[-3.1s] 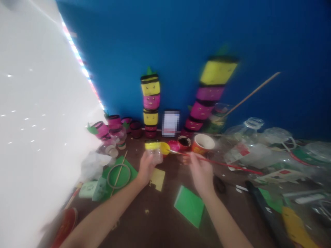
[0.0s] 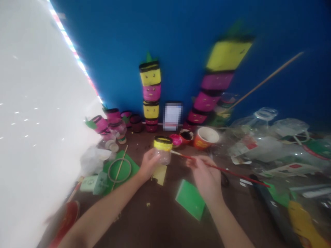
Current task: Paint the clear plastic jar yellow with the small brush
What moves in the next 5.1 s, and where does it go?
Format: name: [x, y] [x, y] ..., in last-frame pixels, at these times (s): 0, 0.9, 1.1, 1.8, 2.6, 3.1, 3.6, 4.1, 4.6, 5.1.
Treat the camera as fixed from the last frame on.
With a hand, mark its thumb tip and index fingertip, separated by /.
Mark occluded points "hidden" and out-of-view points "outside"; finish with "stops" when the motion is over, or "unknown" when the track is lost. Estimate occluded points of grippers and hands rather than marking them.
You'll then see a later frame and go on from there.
right hand: [197, 159]/[195, 159] [202, 158]/[201, 159] [199, 158]/[197, 159] [200, 158]/[199, 159] [202, 159]/[201, 159] [204, 159]/[203, 159] [200, 159]/[199, 159] stops

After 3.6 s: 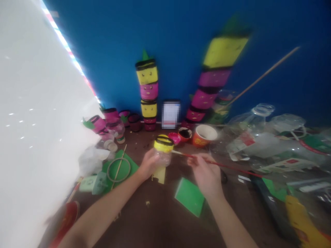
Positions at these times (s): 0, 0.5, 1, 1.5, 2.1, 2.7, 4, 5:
long red paintbrush: [217, 164] [216, 165] [217, 165] [217, 164] [216, 164] [213, 166] [224, 167] [224, 168]
left hand: [159, 156]/[164, 150] [161, 156]/[163, 148] [160, 156]/[162, 147] [161, 155]/[162, 147] [161, 155]/[161, 147] [162, 157]/[159, 147] stops
right hand: [198, 157]/[197, 156] [197, 158]/[195, 158] [198, 158]/[196, 158] [198, 157]/[197, 158] [196, 157]/[195, 157] [195, 156]/[191, 159] [203, 155]/[199, 159] [201, 156]/[198, 159]

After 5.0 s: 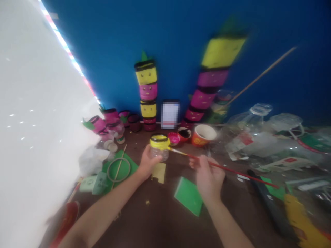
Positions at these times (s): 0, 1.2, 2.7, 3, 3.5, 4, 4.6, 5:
long red paintbrush: [222, 167] [214, 163] [217, 163] [213, 163] stops
left hand: [162, 156]/[157, 146] [155, 155]/[161, 146] [151, 150]/[163, 147] [152, 151]/[163, 148] [152, 151]/[162, 147] [150, 149]/[162, 146] [148, 145]/[162, 145] [148, 144]/[162, 145]

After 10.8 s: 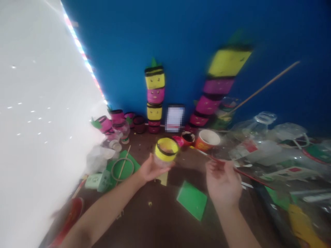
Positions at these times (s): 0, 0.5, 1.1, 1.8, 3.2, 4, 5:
clear plastic jar with yellow and black rim: [165, 153] [167, 152] [165, 151] [164, 156] [156, 151] [157, 148] [162, 152]
long red paintbrush: [228, 166] [228, 166] [218, 166] [217, 166] [224, 161] [230, 162] [217, 168]
left hand: [152, 151]/[168, 151] [157, 159]/[168, 151] [155, 154]/[169, 152] [160, 163]/[170, 154] [149, 155]/[160, 147] [149, 146]/[162, 147] [152, 152]/[166, 152]
right hand: [229, 162]/[224, 164] [224, 161]/[222, 164] [214, 161]/[212, 163] [212, 162]/[209, 164] [196, 150]/[193, 151] [197, 148]/[195, 150] [203, 161]/[199, 163]

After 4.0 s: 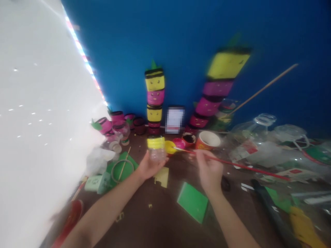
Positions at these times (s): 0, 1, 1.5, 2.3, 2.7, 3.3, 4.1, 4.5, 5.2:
clear plastic jar with yellow and black rim: [157, 149] [162, 153] [161, 153] [162, 154] [163, 155] [160, 154] [159, 154] [159, 154] [164, 154]
long red paintbrush: [230, 163] [217, 170] [219, 172] [222, 169] [222, 171] [215, 169] [216, 169] [219, 170] [230, 180]
left hand: [149, 147]/[162, 148] [152, 153]/[166, 153] [152, 155]/[165, 153] [155, 156]/[167, 153] [155, 158]/[167, 155] [151, 152]/[167, 152] [148, 147]/[168, 155] [148, 151]/[167, 155] [157, 161]/[166, 156]
right hand: [197, 150]/[194, 151] [203, 163]/[199, 164] [204, 164]/[199, 165] [207, 161]/[202, 163] [204, 163]/[199, 165] [204, 162]/[200, 164] [205, 162]/[201, 162] [205, 161]/[200, 162] [203, 166]/[198, 167]

